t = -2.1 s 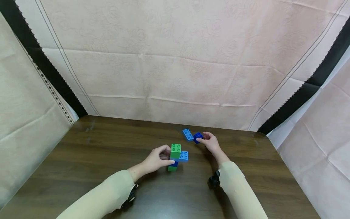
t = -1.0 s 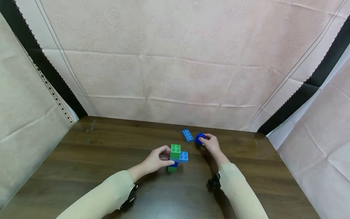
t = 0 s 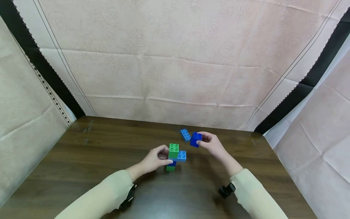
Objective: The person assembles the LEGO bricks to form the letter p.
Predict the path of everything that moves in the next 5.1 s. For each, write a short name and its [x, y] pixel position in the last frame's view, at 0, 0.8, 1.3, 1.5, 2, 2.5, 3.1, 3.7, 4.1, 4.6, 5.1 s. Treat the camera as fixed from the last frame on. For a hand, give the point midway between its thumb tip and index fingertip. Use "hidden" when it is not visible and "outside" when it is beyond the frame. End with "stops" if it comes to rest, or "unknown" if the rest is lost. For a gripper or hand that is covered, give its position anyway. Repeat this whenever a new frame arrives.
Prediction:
dark blue square brick: [196, 139] [189, 150] [187, 151] stops
right hand: [195, 139] [187, 149] [185, 151] [185, 151] [184, 151] [184, 152] [186, 149] [194, 135] [188, 136] [186, 138] [186, 138]

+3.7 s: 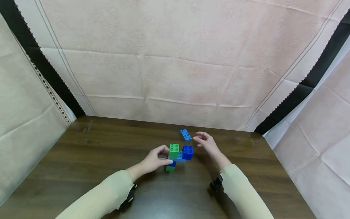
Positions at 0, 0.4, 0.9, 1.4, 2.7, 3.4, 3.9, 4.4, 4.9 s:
light blue long brick: [186, 135] [186, 135] [185, 134] [185, 134] [193, 134] [195, 131] [189, 132] [181, 138] [179, 143]
right hand: [194, 135] [188, 136] [186, 138] [186, 138] [195, 137] [197, 134] [192, 134] [185, 140] [182, 144]

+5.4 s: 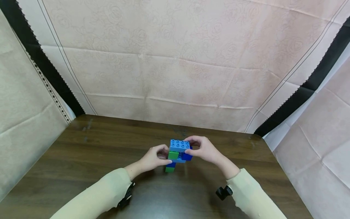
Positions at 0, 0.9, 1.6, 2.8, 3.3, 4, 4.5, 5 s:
dark blue square brick: [186, 156] [187, 156] [186, 156] [186, 158] [187, 156] [188, 156] [190, 152] [192, 145]
light blue long brick: [179, 145] [180, 146] [180, 145] [180, 146] [179, 147] [180, 147] [183, 140] [186, 134]
green and blue brick stack: [173, 159] [173, 160] [173, 160] [173, 160] [173, 160] [173, 160] [175, 157] [177, 153]
left hand: [170, 157] [171, 157] [171, 157] [170, 158] [170, 158] [168, 165] [170, 164] [172, 160]
right hand: [183, 146] [182, 149] [173, 146] [172, 147] [179, 147] [184, 148] [187, 141] [190, 134]

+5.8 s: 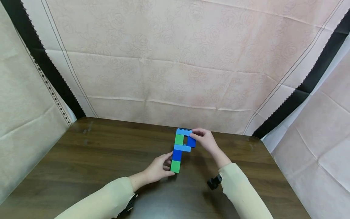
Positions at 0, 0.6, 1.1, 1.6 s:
dark blue square brick: [191, 142] [189, 144] [188, 147] [187, 149]
light blue long brick: [184, 132] [182, 135] [181, 139] [180, 142]
right hand: [189, 133] [187, 136] [186, 141] [185, 143]

